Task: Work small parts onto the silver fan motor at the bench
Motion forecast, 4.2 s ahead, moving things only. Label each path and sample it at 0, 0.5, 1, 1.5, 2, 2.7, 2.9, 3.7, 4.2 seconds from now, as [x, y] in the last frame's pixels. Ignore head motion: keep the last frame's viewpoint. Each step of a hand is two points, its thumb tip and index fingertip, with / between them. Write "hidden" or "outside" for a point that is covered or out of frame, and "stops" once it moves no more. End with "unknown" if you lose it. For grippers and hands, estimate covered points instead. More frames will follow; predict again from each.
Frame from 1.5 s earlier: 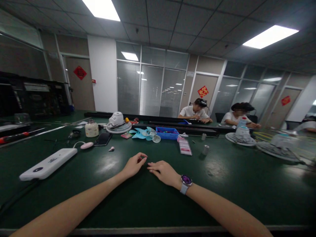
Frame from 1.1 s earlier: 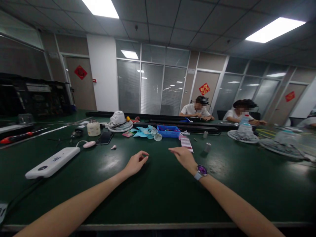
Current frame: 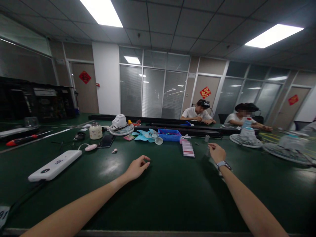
silver cylindrical fan motor: [208, 152] [212, 150] [158, 167] [158, 169] [186, 147] [201, 149] stops
tiny dark motor part: [209, 145] [189, 152] [158, 162] [158, 157] [154, 167] [151, 166] [166, 160] [192, 148] [203, 143]
left hand: [150, 163]/[150, 160] [150, 163]/[150, 160] [156, 164]/[158, 160] [157, 158]/[157, 158] [154, 167]/[154, 165] [143, 153]/[147, 152] unknown
right hand: [210, 145]/[209, 145] [204, 146]/[207, 147] [155, 173]/[153, 164] [155, 174]/[155, 164] [183, 149]/[184, 145] [179, 152]/[178, 145] [151, 174]/[146, 167] [196, 143]/[193, 139] [205, 145]/[203, 141]

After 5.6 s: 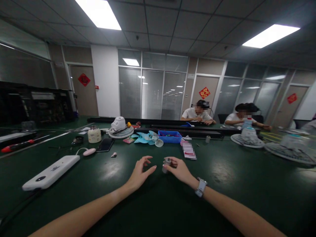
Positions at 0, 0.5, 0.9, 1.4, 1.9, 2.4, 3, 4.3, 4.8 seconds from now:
silver cylindrical fan motor: [166, 165] [160, 173] [170, 162] [207, 152] [205, 152] [205, 152] [205, 152] [156, 171] [156, 171]
tiny dark motor part: hidden [160, 159] [156, 170] [155, 169] [152, 171] [204, 140] [205, 147] hidden [154, 165]
left hand: [154, 167]/[152, 159] [158, 161]/[159, 160] [154, 169]/[154, 166] [144, 159]/[147, 161] [141, 159]/[144, 162] [143, 159]/[146, 163] [144, 160]/[147, 163] [158, 165]/[159, 163] [153, 166]/[153, 164]
right hand: [166, 165]/[165, 158] [157, 178]/[160, 171] [169, 162]/[171, 157] [204, 150]/[206, 148] [151, 174]/[152, 170] [204, 141]/[204, 142] [206, 146]/[206, 147] [153, 176]/[153, 169] [153, 176]/[153, 169]

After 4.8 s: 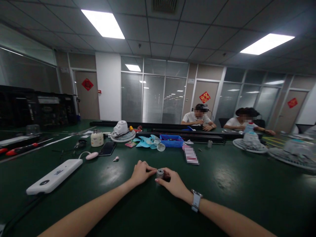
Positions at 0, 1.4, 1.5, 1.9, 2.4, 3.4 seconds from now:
silver cylindrical fan motor: [159, 176] [208, 157] [208, 157] [208, 157] [209, 156] [161, 176]
tiny dark motor part: [157, 170] [169, 160] [191, 147] [209, 152] [196, 155] [162, 165]
left hand: [156, 171]/[156, 169] [147, 163]/[148, 163] [147, 163]/[148, 163] [148, 164]/[148, 163] [148, 165]/[148, 164] [160, 165]/[161, 164]
right hand: [156, 181]/[156, 174] [171, 159]/[171, 159] [190, 149]/[189, 149] [209, 151]/[209, 152] [205, 153]/[207, 154] [158, 180]/[160, 173]

